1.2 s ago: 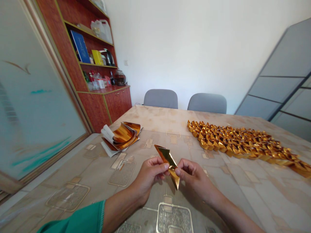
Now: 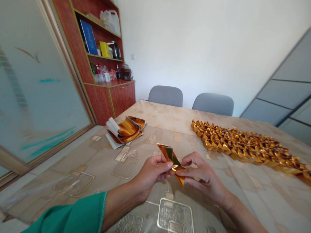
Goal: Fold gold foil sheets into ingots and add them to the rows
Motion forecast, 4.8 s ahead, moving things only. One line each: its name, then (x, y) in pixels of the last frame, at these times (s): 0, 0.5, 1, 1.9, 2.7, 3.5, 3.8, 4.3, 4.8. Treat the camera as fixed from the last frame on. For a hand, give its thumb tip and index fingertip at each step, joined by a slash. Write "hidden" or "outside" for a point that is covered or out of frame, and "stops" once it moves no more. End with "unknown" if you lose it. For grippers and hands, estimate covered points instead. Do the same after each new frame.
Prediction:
folded gold foil ingot: (174, 164) (174, 161) (174, 162) (173, 158) (172, 159) (172, 159) (172, 159) (173, 163) (178, 169)
left hand: (177, 165)/(173, 166) (179, 167)/(175, 170) (181, 171)/(176, 174) (177, 163)/(176, 164) (176, 164)/(175, 165) (175, 163)/(175, 164) (177, 165)/(175, 166) (176, 166)/(174, 167) (178, 167)/(179, 178)
right hand: (181, 180)/(174, 177) (179, 167)/(182, 175) (178, 172)/(182, 179) (180, 167)/(182, 167) (181, 163)/(181, 175) (175, 171)/(174, 175) (176, 170)/(173, 176) (185, 162)/(181, 179) (181, 175)/(179, 177)

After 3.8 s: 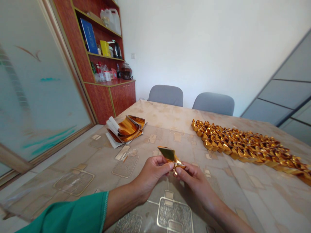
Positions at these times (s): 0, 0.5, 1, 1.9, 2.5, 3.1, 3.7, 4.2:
folded gold foil ingot: (172, 159) (173, 163) (178, 168) (177, 175) (173, 170) (173, 164) (177, 166) (176, 162)
left hand: (177, 165)/(176, 165) (176, 166)/(174, 167) (178, 166)/(179, 177) (177, 168)/(172, 168) (172, 165)/(170, 164) (177, 165)/(168, 166) (180, 170)/(173, 171) (176, 165)/(169, 165)
right hand: (176, 169)/(173, 176) (185, 162)/(181, 178) (181, 174)/(179, 176) (185, 163)/(180, 159) (180, 182)/(172, 178) (179, 167)/(177, 168) (180, 169)/(179, 166) (180, 167)/(183, 165)

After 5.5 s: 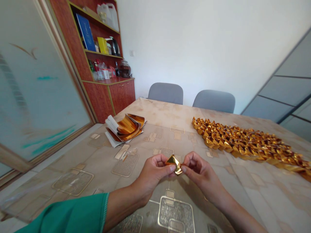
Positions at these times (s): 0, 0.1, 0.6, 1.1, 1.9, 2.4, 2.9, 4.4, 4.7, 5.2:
folded gold foil ingot: (175, 164) (175, 164) (175, 164) (175, 163) (176, 174) (174, 164) (175, 163) (177, 161) (181, 168) (185, 181)
left hand: (179, 166)/(171, 165) (179, 166)/(170, 165) (178, 167)/(171, 164) (176, 166)/(170, 164) (185, 179)/(173, 177) (179, 168)/(170, 167) (178, 165)/(171, 162) (177, 163)/(171, 163) (180, 167)/(172, 167) (183, 179)/(183, 179)
right hand: (181, 166)/(186, 169) (181, 165)/(184, 165) (178, 168)/(183, 179) (176, 171)/(176, 176) (176, 170)/(179, 173) (178, 168)/(180, 173) (174, 173)/(176, 177) (178, 164)/(181, 171) (190, 158)/(181, 169) (187, 167)/(189, 182)

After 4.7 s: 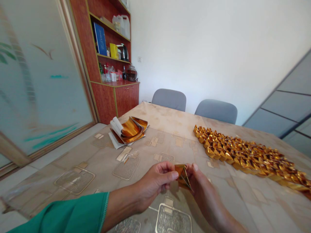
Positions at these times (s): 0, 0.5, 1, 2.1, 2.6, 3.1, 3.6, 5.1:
folded gold foil ingot: (182, 175) (186, 190) (186, 188) (178, 186) (181, 191) (179, 181) (179, 181) (180, 177)
left hand: (181, 174)/(173, 173) (184, 186)/(184, 187) (184, 183)/(181, 185) (181, 181)/(175, 173) (182, 187)/(178, 176) (177, 177)/(175, 171) (180, 178)/(176, 172) (177, 171)/(174, 167)
right hand: (192, 166)/(182, 177) (189, 175)/(189, 191) (189, 179)/(186, 186) (186, 179)/(184, 186) (188, 182)/(181, 188) (185, 176)/(182, 180) (184, 177)/(180, 179) (179, 183)/(179, 178)

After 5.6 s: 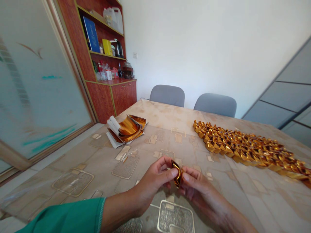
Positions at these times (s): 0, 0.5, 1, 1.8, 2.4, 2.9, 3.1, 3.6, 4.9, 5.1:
folded gold foil ingot: (177, 173) (176, 174) (178, 175) (178, 180) (179, 180) (177, 181) (178, 182) (176, 181) (177, 179) (181, 176)
left hand: (179, 170)/(176, 168) (183, 182)/(179, 171) (178, 172)/(177, 169) (181, 178)/(176, 170) (179, 178)/(176, 170) (182, 186)/(176, 175) (181, 185)/(176, 174) (177, 176)/(175, 174) (181, 182)/(177, 173) (179, 175)/(178, 168)
right hand: (184, 174)/(177, 176) (181, 176)/(176, 180) (183, 175)/(177, 177) (183, 179)/(178, 182) (183, 178)/(177, 184) (181, 180)/(177, 187) (181, 180)/(176, 184) (181, 178)/(179, 186) (182, 177)/(177, 182) (187, 174)/(181, 174)

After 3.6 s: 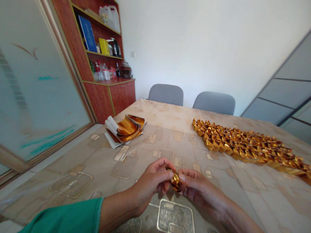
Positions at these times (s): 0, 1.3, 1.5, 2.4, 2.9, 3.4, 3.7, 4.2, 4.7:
folded gold foil ingot: (175, 180) (176, 178) (180, 175) (176, 178) (176, 181) (177, 171) (177, 168) (178, 170) (178, 167)
left hand: (176, 175)/(174, 173) (180, 181)/(176, 171) (178, 174)/(177, 167) (177, 175)/(175, 171) (181, 186)/(177, 174) (181, 180)/(181, 169) (179, 176)/(177, 164) (178, 178)/(178, 168) (178, 172)/(173, 162)
right hand: (180, 177)/(178, 185) (180, 176)/(176, 181) (186, 173)/(180, 172) (181, 176)/(179, 180) (178, 178)/(174, 181) (188, 165)/(180, 171) (183, 176)/(180, 168) (183, 177)/(181, 172) (182, 175)/(180, 174)

